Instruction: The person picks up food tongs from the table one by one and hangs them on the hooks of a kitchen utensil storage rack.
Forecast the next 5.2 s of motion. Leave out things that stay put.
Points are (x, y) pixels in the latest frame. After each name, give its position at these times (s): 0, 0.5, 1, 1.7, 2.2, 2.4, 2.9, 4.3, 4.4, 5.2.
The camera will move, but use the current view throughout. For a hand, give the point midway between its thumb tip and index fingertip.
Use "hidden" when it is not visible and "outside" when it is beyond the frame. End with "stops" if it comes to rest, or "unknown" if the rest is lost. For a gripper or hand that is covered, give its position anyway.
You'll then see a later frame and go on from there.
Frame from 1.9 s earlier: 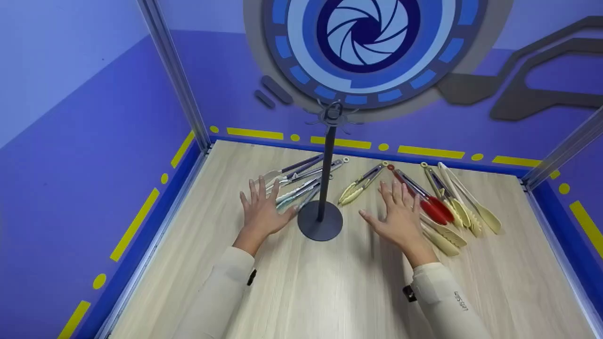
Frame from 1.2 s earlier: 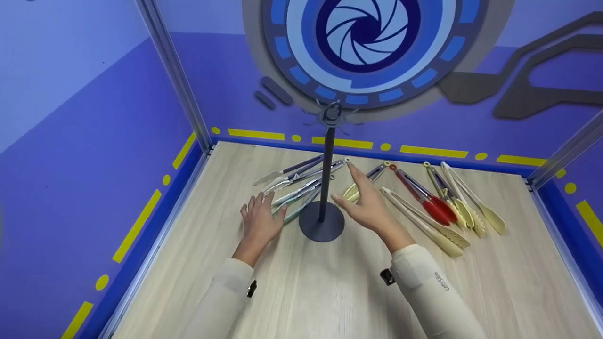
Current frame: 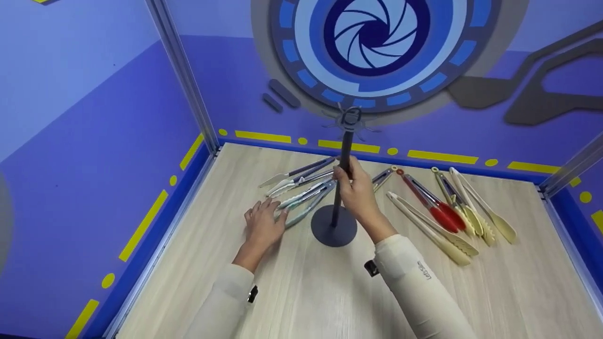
black utensil rack: (342, 179) (362, 182) (381, 187) (388, 189) stops
left hand: (287, 210) (288, 213) (286, 212) (286, 213) (290, 214) (291, 214) (292, 214) (294, 216) (296, 216) (306, 213)
right hand: (338, 169) (360, 172) (378, 177) (386, 178) (407, 171) (434, 154) (437, 121) (400, 128) stops

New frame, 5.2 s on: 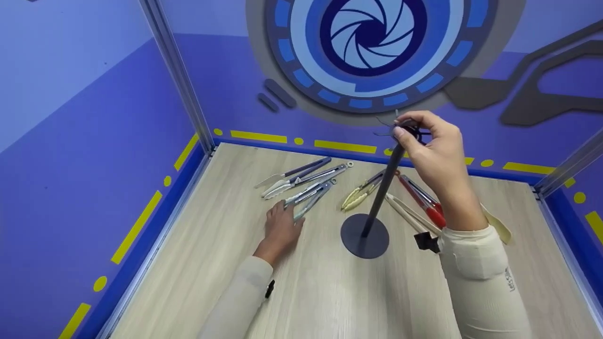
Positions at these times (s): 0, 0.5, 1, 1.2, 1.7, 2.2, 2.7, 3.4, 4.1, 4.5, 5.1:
teal-tipped tongs: (305, 198) (305, 198) (305, 198) (306, 199) (309, 201) (310, 201) (310, 201) (309, 199) (312, 189) (316, 180) (325, 173)
left hand: (302, 214) (301, 212) (303, 210) (305, 211) (310, 209) (314, 207) (313, 208) (311, 208) (310, 200) (314, 195) (326, 189)

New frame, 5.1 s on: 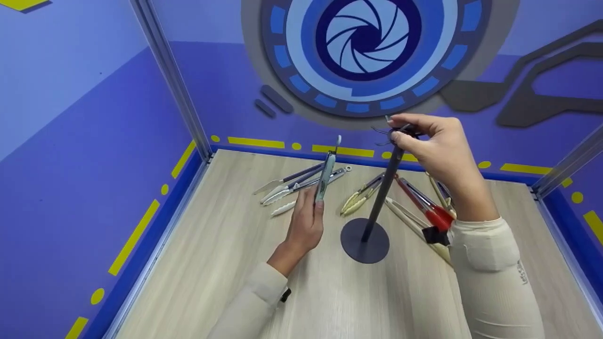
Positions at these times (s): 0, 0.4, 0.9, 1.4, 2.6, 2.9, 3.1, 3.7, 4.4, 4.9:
teal-tipped tongs: (323, 179) (332, 174) (343, 172) (350, 172) (355, 173) (357, 175) (360, 175) (366, 175) (367, 175) (375, 172)
left hand: (325, 195) (332, 188) (342, 187) (346, 185) (354, 186) (356, 186) (359, 188) (366, 188) (366, 188) (356, 193)

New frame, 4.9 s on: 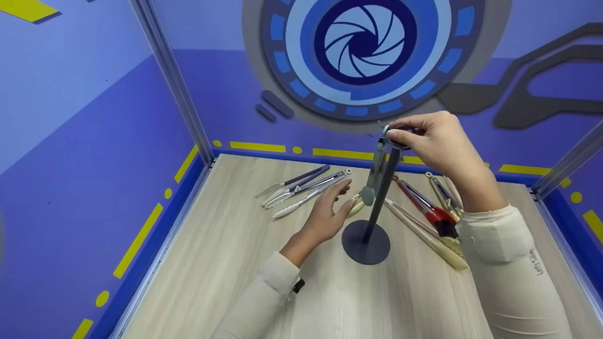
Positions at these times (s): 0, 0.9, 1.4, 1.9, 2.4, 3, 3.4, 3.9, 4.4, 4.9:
left hand: (355, 194) (327, 205) (321, 211) (310, 210) (300, 206) (294, 208) (292, 205) (298, 203) (307, 205) (308, 206)

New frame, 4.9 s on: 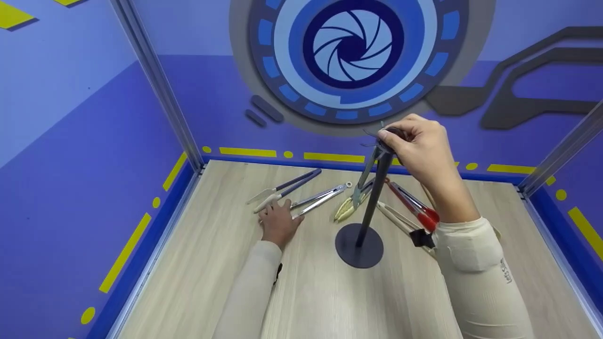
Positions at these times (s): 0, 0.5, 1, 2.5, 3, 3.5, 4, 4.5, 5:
white-tipped steel tongs: (307, 202) (307, 203) (307, 202) (312, 183) (315, 179) (314, 174) (325, 171) (333, 172) (341, 179)
left hand: (300, 211) (300, 212) (299, 212) (301, 210) (305, 207) (310, 202) (319, 202) (323, 204) (329, 207)

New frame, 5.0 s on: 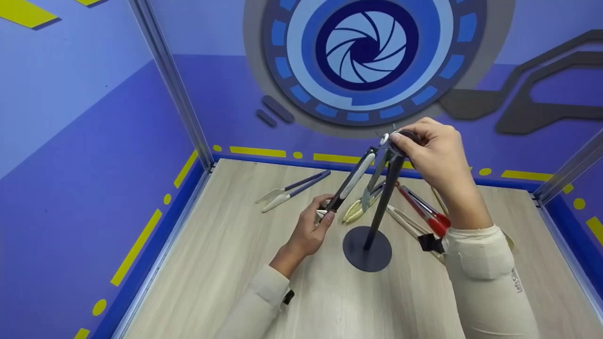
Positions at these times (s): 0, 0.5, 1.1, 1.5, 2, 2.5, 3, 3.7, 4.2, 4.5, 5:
white-tipped steel tongs: (351, 182) (353, 184) (356, 186) (362, 185) (363, 184) (367, 184) stops
left hand: (338, 209) (343, 208) (351, 211) (358, 213) (358, 207) (361, 205) (349, 212) (324, 217) (314, 216) (313, 217) (309, 218)

